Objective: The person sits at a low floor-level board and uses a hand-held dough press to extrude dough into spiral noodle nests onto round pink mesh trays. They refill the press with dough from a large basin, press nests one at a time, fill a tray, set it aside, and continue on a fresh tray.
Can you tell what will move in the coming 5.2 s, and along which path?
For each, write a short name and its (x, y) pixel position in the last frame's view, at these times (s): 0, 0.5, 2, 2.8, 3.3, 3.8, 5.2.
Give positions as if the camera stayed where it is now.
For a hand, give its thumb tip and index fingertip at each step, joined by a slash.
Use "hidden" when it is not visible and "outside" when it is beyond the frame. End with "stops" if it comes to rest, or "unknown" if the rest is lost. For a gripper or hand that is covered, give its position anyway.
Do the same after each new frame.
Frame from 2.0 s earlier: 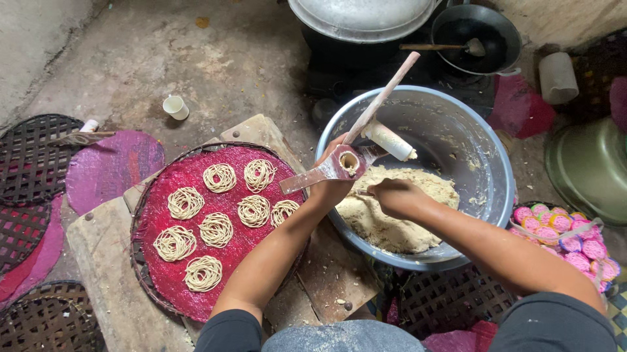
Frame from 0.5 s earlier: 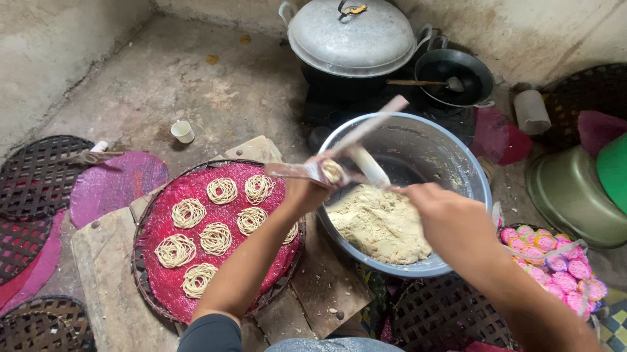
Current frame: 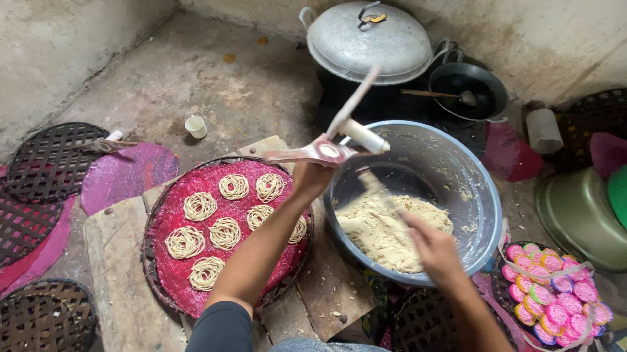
wooden dough press: (333, 149) (326, 234) (336, 218) (241, 230) (242, 223) (245, 217) (310, 215)
wooden dough spatula: (387, 200) (414, 222) stops
round woven bamboo tray: (228, 238) (228, 238) (236, 225) stops
round crimson mesh liner: (230, 236) (230, 236) (236, 224) (239, 220) stops
left hand: (344, 161)/(329, 135) (310, 282)/(319, 253) (152, 258)/(141, 239) (152, 212)/(167, 210) (154, 204)/(173, 203) (160, 202)/(175, 200) (230, 248)/(234, 236)
right hand: (410, 235)/(402, 220) (371, 200)/(365, 151) (340, 272)/(335, 250) (276, 225)/(300, 256) (269, 225)/(297, 244) (268, 220)/(287, 234) (332, 239)/(306, 232)

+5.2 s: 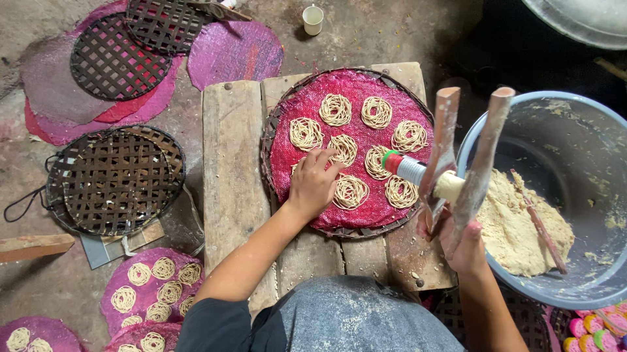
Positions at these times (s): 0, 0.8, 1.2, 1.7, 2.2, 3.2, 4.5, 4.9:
wooden dough press: (454, 186) (488, 193) (455, 279) (408, 283) stops
left hand: (332, 176)/(339, 166) (311, 173)/(321, 154) (270, 167)/(269, 150) (273, 150)/(271, 130) (275, 138)/(273, 134) (285, 133)/(278, 123) (281, 152)/(275, 146) (279, 142)/(272, 140)
right hand: (480, 227)/(430, 198) (507, 241)/(446, 210) (456, 307)/(484, 274) (438, 317)/(440, 267) (431, 298)/(428, 240) (407, 102)/(412, 98) (430, 139)/(430, 126) (421, 201)/(435, 179)

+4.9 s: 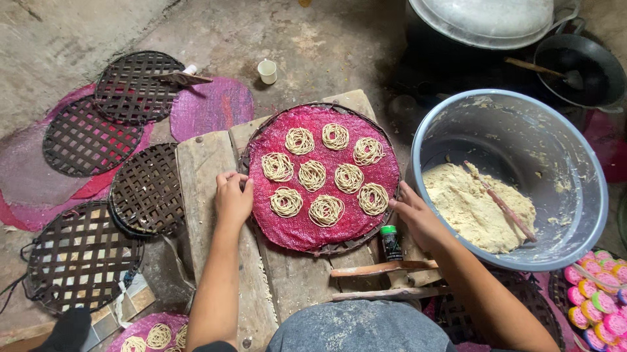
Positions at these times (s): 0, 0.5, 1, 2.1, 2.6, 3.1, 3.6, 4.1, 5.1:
wooden dough press: (396, 276) (396, 276) (396, 276) (376, 305) (346, 269) (334, 238) (335, 241) (323, 224) (297, 208)
round woven bamboo tray: (321, 179) (320, 178) (324, 175) outside outside outside outside outside (312, 220)
round crimson mesh liner: (323, 178) (307, 177) (305, 172) outside outside outside outside stops
left hand: (253, 175)/(247, 175) (230, 158)/(227, 158) (218, 147)/(229, 146) (336, 327)/(372, 284) (340, 271)/(347, 223) (342, 241)/(334, 195) (341, 242)/(335, 197) (331, 237)/(325, 193) (294, 252)/(274, 201)
right hand: (390, 199)/(398, 180) (391, 187)/(386, 174) (393, 199)/(394, 176) outside outside outside outside unknown

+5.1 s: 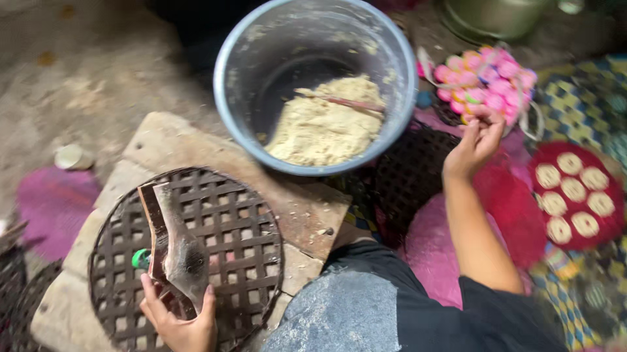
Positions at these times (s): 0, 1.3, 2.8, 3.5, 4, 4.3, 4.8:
wooden dough press: (176, 256) (224, 197) (205, 121) (142, 254) (139, 252) (141, 235) (148, 227)
round woven bamboo tray: (186, 262) (186, 262) (180, 216) (188, 211) stops
round crimson mesh liner: hidden (109, 275) (194, 206) stops
left hand: (212, 288)/(145, 275) (135, 341)/(112, 338) (144, 275)/(98, 265) (41, 321)/(65, 296) (44, 318)/(70, 293) (53, 301)/(74, 279) (118, 258)/(143, 236)
right hand: (459, 123)/(471, 116) (230, 207)/(193, 210) (245, 152)/(243, 156) (172, 229)/(208, 227) (161, 234)/(186, 220) (163, 220)/(186, 200) (164, 215)/(172, 196)

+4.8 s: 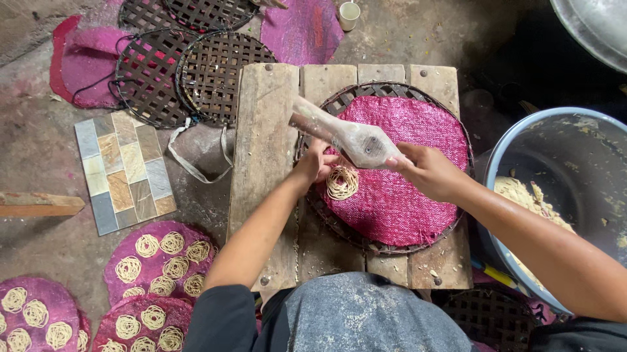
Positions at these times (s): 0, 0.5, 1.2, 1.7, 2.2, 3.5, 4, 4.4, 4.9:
wooden dough press: (361, 145) (366, 144) (360, 110) (374, 108) (388, 100) (555, 206) (530, 180) stops
wooden dough spatula: (558, 257) (558, 257) (558, 257) (558, 257) (558, 257) (558, 257) (559, 234) (539, 218) (498, 238)
left hand: (320, 130)/(333, 133) (291, 88)/(322, 89) (281, 66)/(307, 80) (306, 65)/(339, 71) (348, 122)/(345, 92) (516, 223)/(516, 222) (530, 192)/(538, 172) stops
right hand: (388, 160)/(391, 149) (403, 149)/(403, 176) (386, 121)/(387, 125) (400, 119)/(402, 123) (411, 118)/(412, 121) outside (558, 238)/(568, 239) (549, 232)/(536, 218) (515, 259)/(503, 241)

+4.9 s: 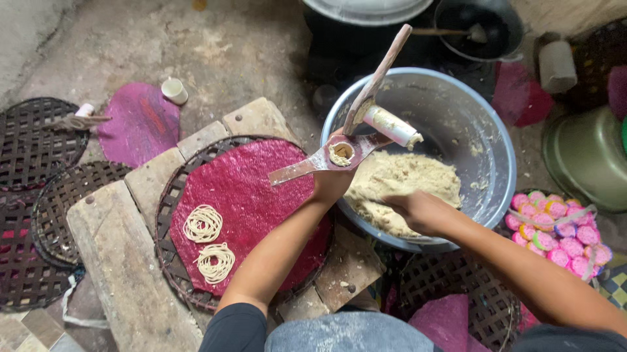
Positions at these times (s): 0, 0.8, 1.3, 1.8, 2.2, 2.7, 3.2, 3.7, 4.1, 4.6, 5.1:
wooden dough press: (351, 142) (367, 158) (365, 134) (378, 151) (329, 122) (383, 216) (323, 291) (315, 222) (340, 194) (299, 174) (313, 164)
wooden dough spatula: (377, 198) (464, 179) (415, 152) (414, 172) (470, 179) (373, 180) stops
round woven bamboo tray: (245, 223) (245, 223) (245, 223) (245, 223) (245, 223) (245, 223) (245, 223) (245, 223) (256, 209) (249, 174) (255, 162)
round crimson mesh liner: (250, 217) (250, 217) (250, 217) (250, 217) (250, 217) (250, 217) (250, 217) (250, 217) (259, 205) (248, 166) (257, 153)
left hand: (361, 151)/(353, 134) (377, 179)/(374, 139) (373, 147)/(352, 107) (377, 155)/(367, 115) (339, 140)/(338, 129) (361, 247)/(366, 219) (335, 286)/(331, 265) (274, 226)/(281, 199) (178, 150)/(184, 139) (184, 244)/(186, 222) (198, 167)/(143, 168)
right hand: (396, 209)/(383, 198) (475, 194)/(453, 175) (436, 183)/(430, 160) (422, 179)/(417, 175) (473, 192)/(465, 172) (455, 198)/(467, 132) (331, 325)/(323, 318) (356, 270)/(331, 241) (358, 254)/(342, 233) (329, 226)/(318, 202) (331, 224)/(315, 200)

